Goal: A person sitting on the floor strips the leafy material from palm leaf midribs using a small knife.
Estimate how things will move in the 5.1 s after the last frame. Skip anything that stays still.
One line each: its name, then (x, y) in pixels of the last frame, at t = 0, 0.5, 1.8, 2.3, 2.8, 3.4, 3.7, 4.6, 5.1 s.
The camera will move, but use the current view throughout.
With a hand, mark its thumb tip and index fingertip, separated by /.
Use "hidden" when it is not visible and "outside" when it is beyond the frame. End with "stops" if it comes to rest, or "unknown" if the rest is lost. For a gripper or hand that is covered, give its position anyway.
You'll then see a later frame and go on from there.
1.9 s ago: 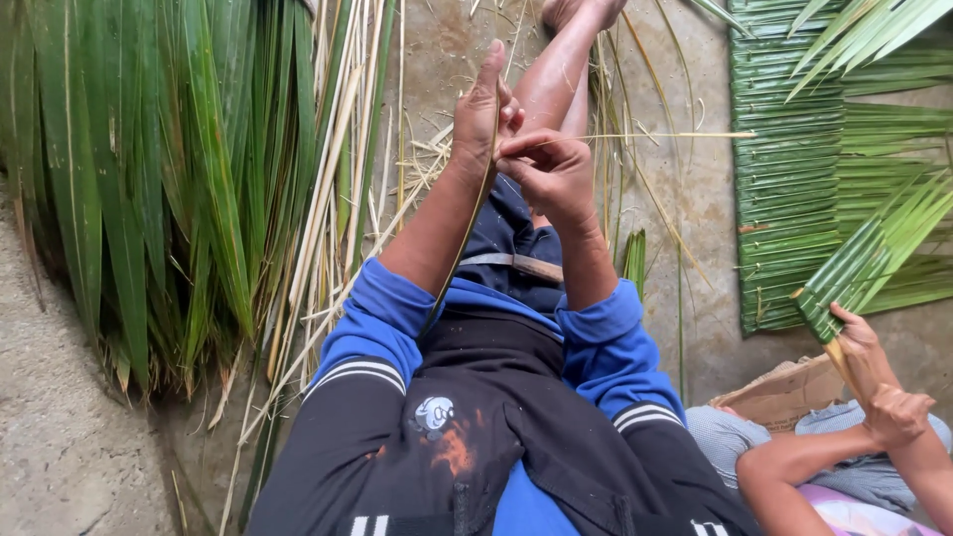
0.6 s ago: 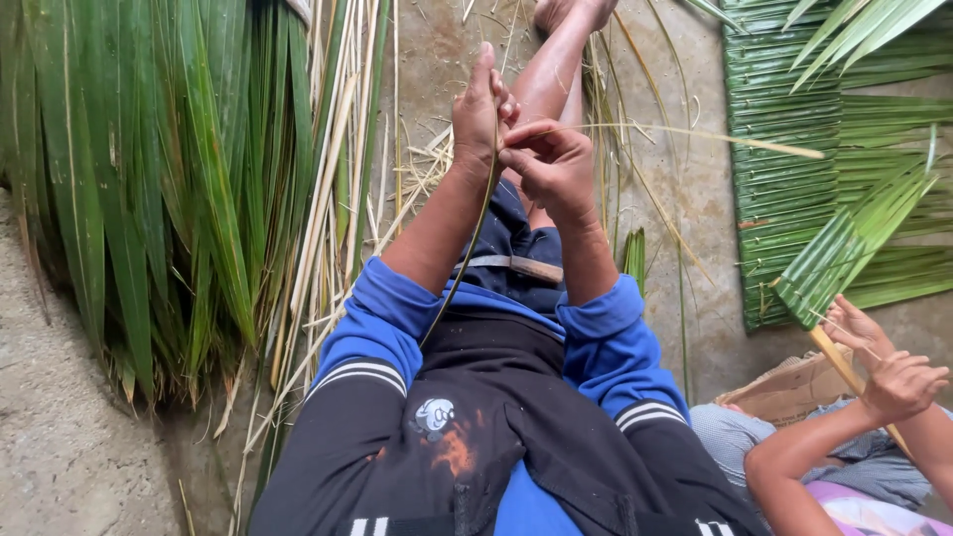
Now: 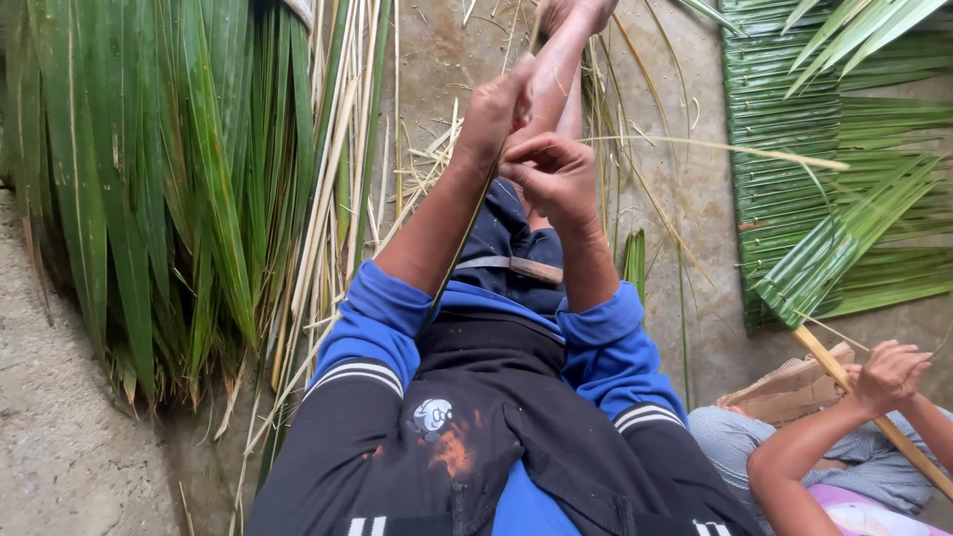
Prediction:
pale palm midrib: (491, 176) (500, 162) (503, 165) (500, 174) (509, 167) (501, 172) (498, 177) stops
thin green palm strip with pale tip: (670, 140) (670, 108) (700, 105) (720, 132) (721, 95) (712, 99) (713, 110) (680, 53) (700, 70)
left hand: (527, 64)/(521, 107) (492, 68)/(500, 104) (493, 69)/(500, 108) (482, 66)/(492, 100) (517, 78)/(519, 118) (495, 68)/(503, 104) (484, 65)/(494, 101) (489, 66)/(498, 104) (481, 62)/(492, 98)
right hand: (506, 171)/(513, 157) (511, 150)/(520, 131) (517, 159)/(524, 145) (511, 178)/(514, 164) (528, 143)/(535, 129) (514, 163)/(522, 151) (507, 186)/(511, 172) (510, 158)/(518, 147) (500, 183)/(506, 168)

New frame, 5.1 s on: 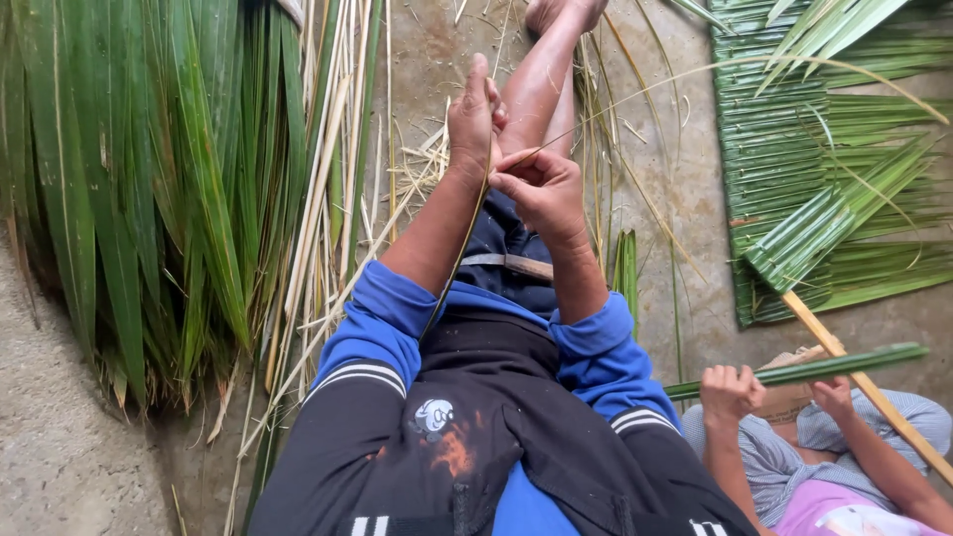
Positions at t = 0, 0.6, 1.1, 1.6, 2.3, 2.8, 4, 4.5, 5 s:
pale palm midrib: (487, 176) (508, 164) (503, 172) (498, 174) (515, 157) (508, 166) (521, 158) (507, 169) (502, 172)
thin green palm strip with pale tip: (692, 70) (717, 47) (706, 47) (688, 56) (671, 52) (660, 64) (625, 65) (627, 69) (601, 80)
left hand: (476, 62)/(486, 98) (514, 80)/(523, 118) (498, 78)/(506, 113) (484, 71)/(497, 107) (517, 87)/(525, 115) (508, 78)/(514, 109) (520, 76)/(529, 109) (498, 71)/(506, 103) (483, 66)/(497, 98)
right hand: (496, 182)/(502, 168) (520, 147)/(531, 135) (515, 166)/(522, 154) (505, 182)/(512, 168) (530, 135)/(539, 126) (518, 155)/(529, 139) (538, 134)/(546, 122) (522, 160)/(528, 147) (512, 178)/(518, 161)

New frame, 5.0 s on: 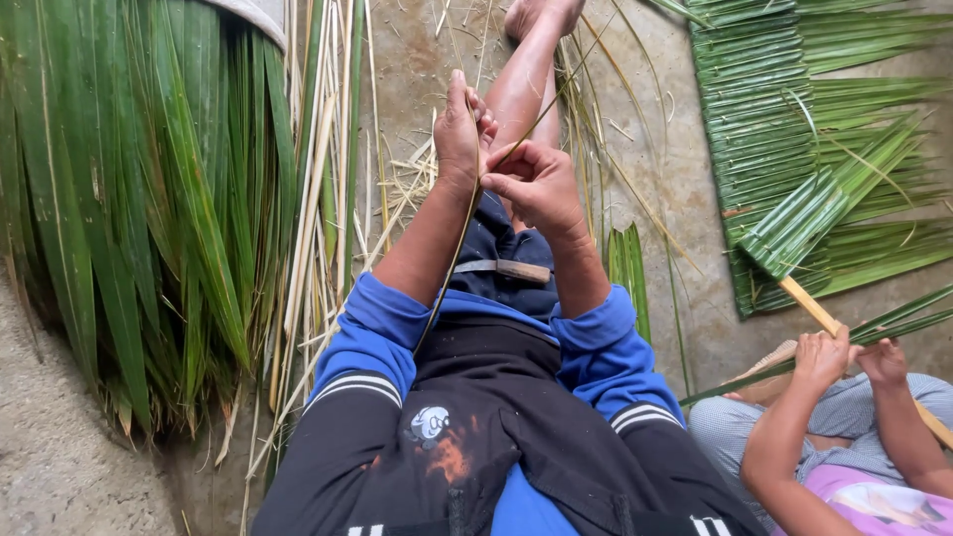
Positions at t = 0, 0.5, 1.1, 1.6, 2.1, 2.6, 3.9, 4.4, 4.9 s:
pale palm midrib: (478, 179) (480, 171) (475, 171) (467, 177) (466, 175) (475, 161) stops
thin green palm strip with pale tip: (566, 82) (562, 78) (558, 78) (550, 86) (552, 81) (554, 72) (562, 76) (560, 61) (554, 66)
left hand: (453, 76)/(468, 106) (489, 97)/(497, 133) (466, 79)/(476, 116) (445, 72)/(459, 106) (468, 76)/(481, 116) (466, 84)/(477, 120) (474, 91)/(486, 128) (463, 87)/(476, 113) (451, 80)/(471, 114)
right hand: (487, 184)/(492, 167) (491, 167)/(498, 156) (486, 170)/(491, 151) (473, 194)/(479, 178) (471, 185)/(476, 169) (485, 153)/(492, 135) (481, 165)/(486, 150) (482, 155)/(490, 134) (477, 161)/(492, 144)

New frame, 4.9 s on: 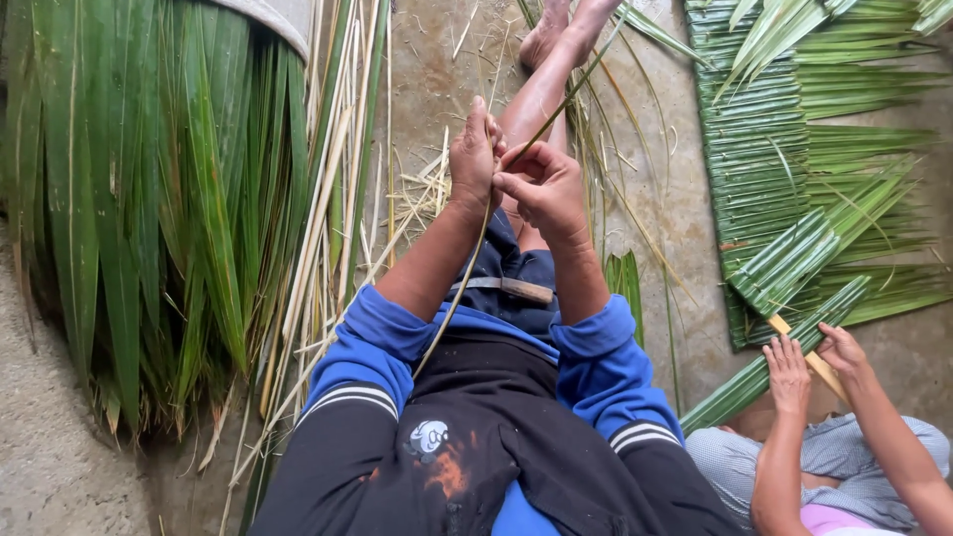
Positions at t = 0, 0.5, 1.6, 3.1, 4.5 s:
thin green palm strip with pale tip: (573, 92) (559, 105) (553, 102) (559, 103) (551, 110)
left hand: (473, 99)/(490, 133) (454, 93)/(470, 121) (468, 100)/(479, 127) (475, 109)/(480, 132) (473, 114)/(477, 136)
right hand: (494, 177)/(509, 162) (485, 207)/(491, 193) (493, 186)/(500, 169) (493, 184)/(499, 170) (490, 193)/(497, 177)

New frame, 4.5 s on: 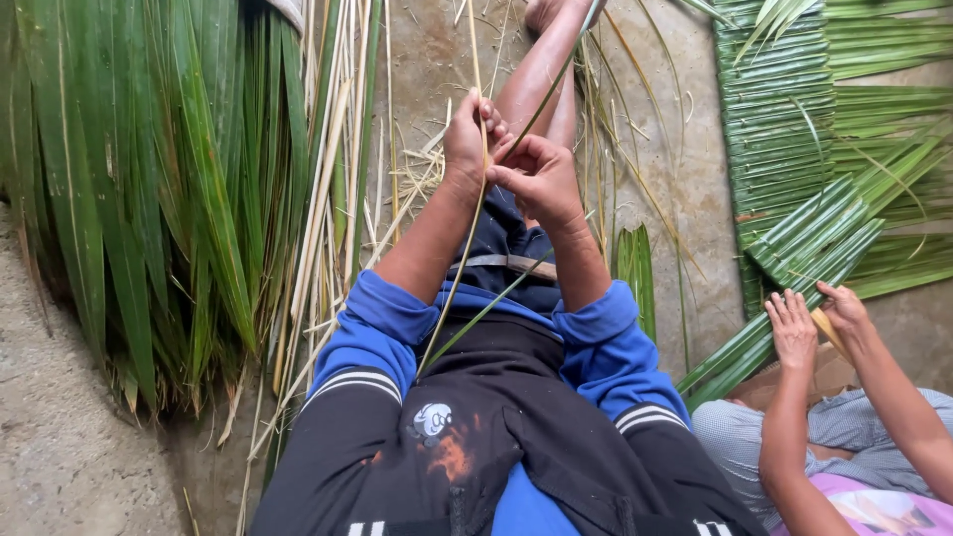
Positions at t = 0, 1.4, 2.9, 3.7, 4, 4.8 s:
pale palm midrib: (484, 156) (503, 149) (495, 179) (466, 193) (478, 194) (456, 193)
thin green palm strip with pale tip: (554, 86) (547, 86) (562, 100) (539, 118) (553, 125) (530, 131)
left hand: (473, 92)/(478, 115) (507, 97)/(513, 122) (483, 133)/(501, 164) (454, 165)/(468, 188) (462, 166)/(479, 192) (451, 207)/(464, 237)
right hand: (491, 176)/(498, 159) (512, 140)/(522, 129) (490, 219)/(497, 203) (477, 273)/(482, 255) (479, 275)/(483, 262) (472, 293)/(469, 293)

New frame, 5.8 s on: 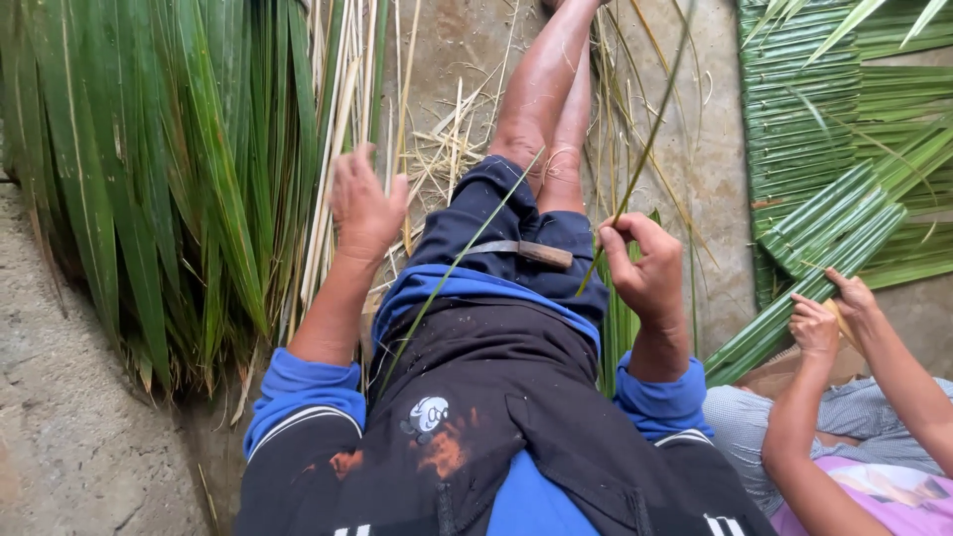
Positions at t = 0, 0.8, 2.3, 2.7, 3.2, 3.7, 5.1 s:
thin green palm strip with pale tip: (655, 127) (646, 98) (645, 168) (681, 99) (727, 117) (675, 139) hidden
left hand: (401, 175)/(374, 146) (393, 131)/(419, 131) (363, 83)/(374, 73) (425, 129)/(439, 121) (444, 157)/(458, 149) (445, 159)/(459, 151) (340, 239)/(345, 244)
right hand: (604, 225)/(600, 232) (614, 201)/(604, 198) (648, 184)/(645, 173) (682, 107)/(681, 99) (718, 136)/(711, 127) (673, 160)/(665, 165) outside

